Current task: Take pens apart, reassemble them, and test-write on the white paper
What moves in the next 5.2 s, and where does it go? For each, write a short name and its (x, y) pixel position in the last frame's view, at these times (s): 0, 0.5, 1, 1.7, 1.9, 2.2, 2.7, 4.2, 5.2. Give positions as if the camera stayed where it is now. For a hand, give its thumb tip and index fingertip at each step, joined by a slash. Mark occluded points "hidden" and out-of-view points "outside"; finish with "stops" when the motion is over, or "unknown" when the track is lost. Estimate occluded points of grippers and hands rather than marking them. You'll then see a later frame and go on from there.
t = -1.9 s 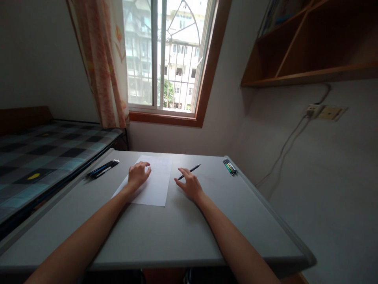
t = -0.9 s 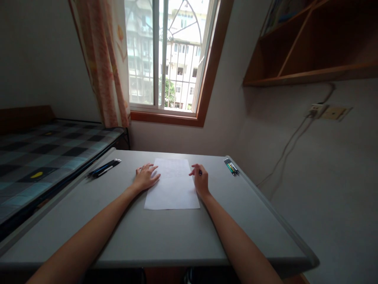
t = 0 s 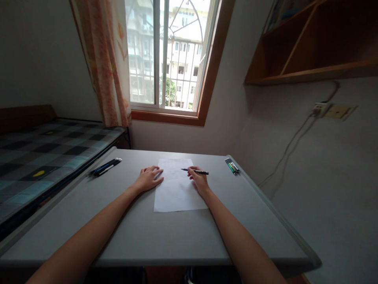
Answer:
right hand: (190, 168)/(189, 168) (185, 171)/(183, 173) (185, 174)/(182, 176) (186, 174)/(183, 180) stops

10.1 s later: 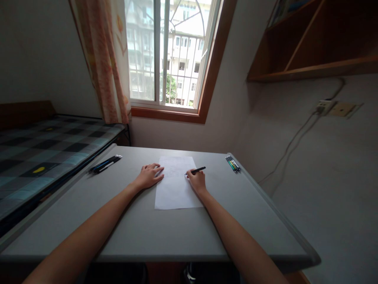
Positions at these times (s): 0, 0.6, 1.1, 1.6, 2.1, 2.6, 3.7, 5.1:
black click pen: (195, 171) (195, 171) (193, 172) (196, 170) (200, 169) (204, 167) (199, 170) (197, 170)

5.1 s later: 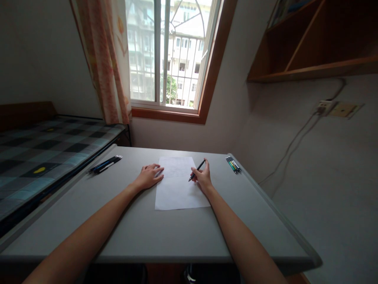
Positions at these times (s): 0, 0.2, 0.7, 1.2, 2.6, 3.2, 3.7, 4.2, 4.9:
black click pen: (197, 170) (197, 170) (195, 175) (193, 175) (191, 163) hidden hidden hidden hidden
right hand: (193, 167)/(205, 159) (194, 167)/(204, 159) (196, 164)/(197, 161) (194, 165)/(198, 161) (202, 161)/(205, 163) (229, 169)/(228, 169) stops

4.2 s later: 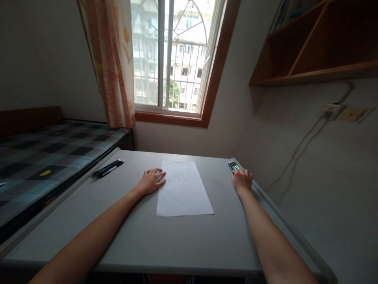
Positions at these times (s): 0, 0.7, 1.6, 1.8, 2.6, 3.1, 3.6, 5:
white paper sheet: (182, 186) (179, 183) (173, 181) (170, 180) (157, 177) stops
black pen with dark barrel: hidden hidden hidden hidden hidden hidden (125, 155) (185, 178)
left hand: (165, 180)/(166, 174) (161, 177)/(167, 174) (162, 177)/(163, 173) (160, 175)/(162, 172) (145, 172)/(149, 168) (119, 166)/(114, 165) (127, 159)/(124, 158) (181, 180)/(184, 176)
right hand: (233, 174)/(233, 173) (235, 174)/(234, 173) (197, 174)/(201, 171) (198, 175)/(200, 172) (198, 177)/(201, 172) (199, 177)/(201, 172) (199, 177)/(201, 172) (193, 174)/(191, 178)

